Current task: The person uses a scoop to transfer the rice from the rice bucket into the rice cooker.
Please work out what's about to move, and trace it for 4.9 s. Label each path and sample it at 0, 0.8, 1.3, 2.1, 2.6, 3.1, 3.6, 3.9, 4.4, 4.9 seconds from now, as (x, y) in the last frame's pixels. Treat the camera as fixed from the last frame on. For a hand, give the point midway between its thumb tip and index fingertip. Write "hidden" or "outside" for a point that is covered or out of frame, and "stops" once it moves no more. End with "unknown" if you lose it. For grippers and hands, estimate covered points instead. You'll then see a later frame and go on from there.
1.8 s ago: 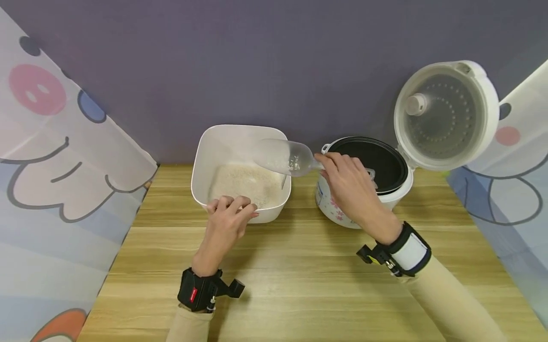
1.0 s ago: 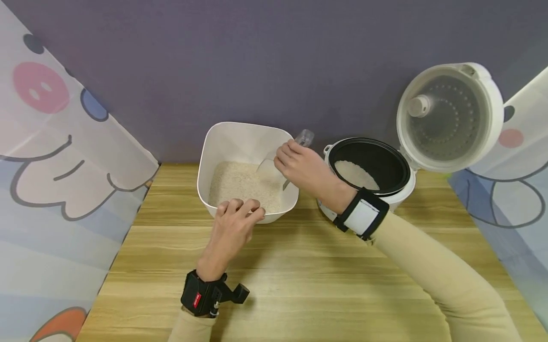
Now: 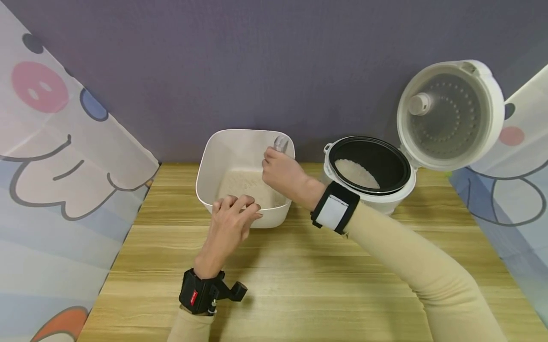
clear plastic rice scoop: (270, 175) (269, 183) (267, 188) (262, 192) (260, 192) (254, 191) (253, 190) (252, 190) (249, 188) (248, 183)
right hand: (272, 170) (278, 181) (274, 187) (266, 195) (266, 195) (258, 192) (261, 192) (261, 192) (261, 185) (265, 180)

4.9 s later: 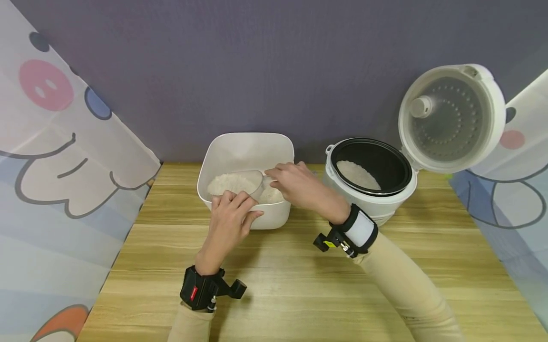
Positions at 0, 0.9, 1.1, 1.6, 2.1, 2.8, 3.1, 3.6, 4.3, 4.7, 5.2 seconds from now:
clear plastic rice scoop: (251, 183) (257, 177) (259, 175) (272, 168) (299, 157) (340, 154) (359, 155) (377, 160) (389, 167) (391, 165) (393, 164)
right hand: (267, 180) (277, 175) (278, 173) (293, 167) (322, 160) (368, 159) (386, 162) (407, 168) (421, 173) (424, 167) (419, 166)

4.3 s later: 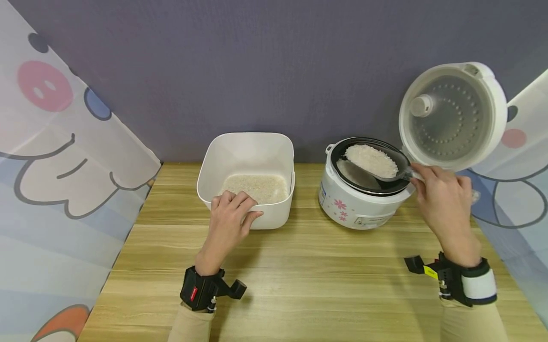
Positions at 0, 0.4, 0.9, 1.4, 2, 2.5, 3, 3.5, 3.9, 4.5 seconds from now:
clear plastic rice scoop: (390, 166) (391, 165) (393, 163) (396, 160) (398, 159) (388, 154) (347, 145) (304, 152) (284, 155) (266, 162)
right hand: (422, 172) (424, 167) (419, 166) (416, 166) (429, 167) (415, 165) (376, 157) (330, 156) (310, 151) (284, 155)

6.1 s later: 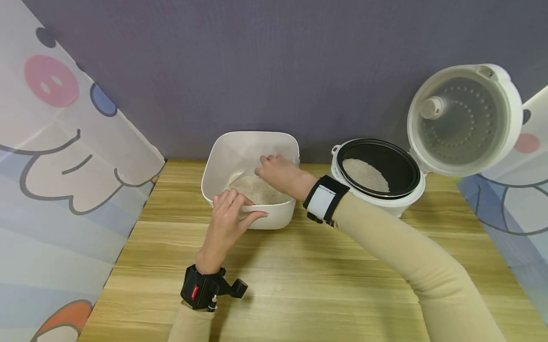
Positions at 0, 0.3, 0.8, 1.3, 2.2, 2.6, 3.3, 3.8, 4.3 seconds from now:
clear plastic rice scoop: (256, 181) (255, 186) (256, 190) (255, 192) (255, 193) (253, 191) (252, 188) (252, 182) (252, 177)
right hand: (264, 173) (263, 179) (264, 193) (264, 198) (264, 197) (266, 195) (268, 193) (269, 190) (270, 186)

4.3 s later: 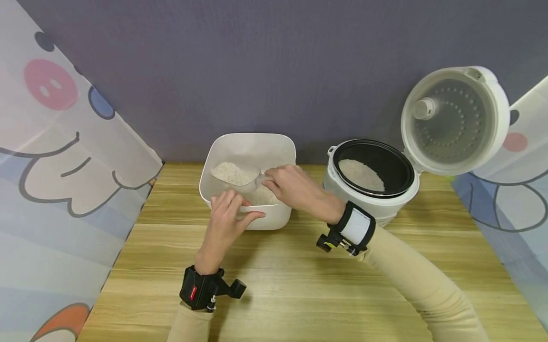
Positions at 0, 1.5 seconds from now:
clear plastic rice scoop: (249, 178) (269, 162)
right hand: (268, 186) (288, 166)

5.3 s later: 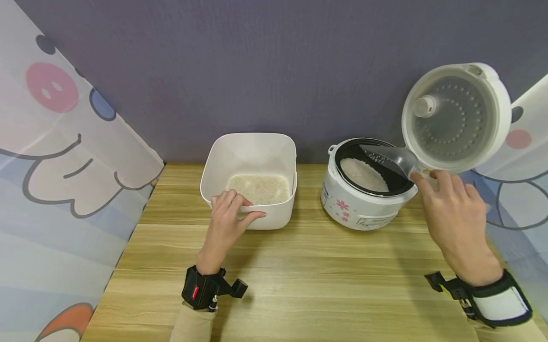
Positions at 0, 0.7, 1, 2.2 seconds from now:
clear plastic rice scoop: (403, 161) (394, 163) (368, 158) (281, 157)
right hand: (428, 176) (423, 178) (397, 173) (297, 147)

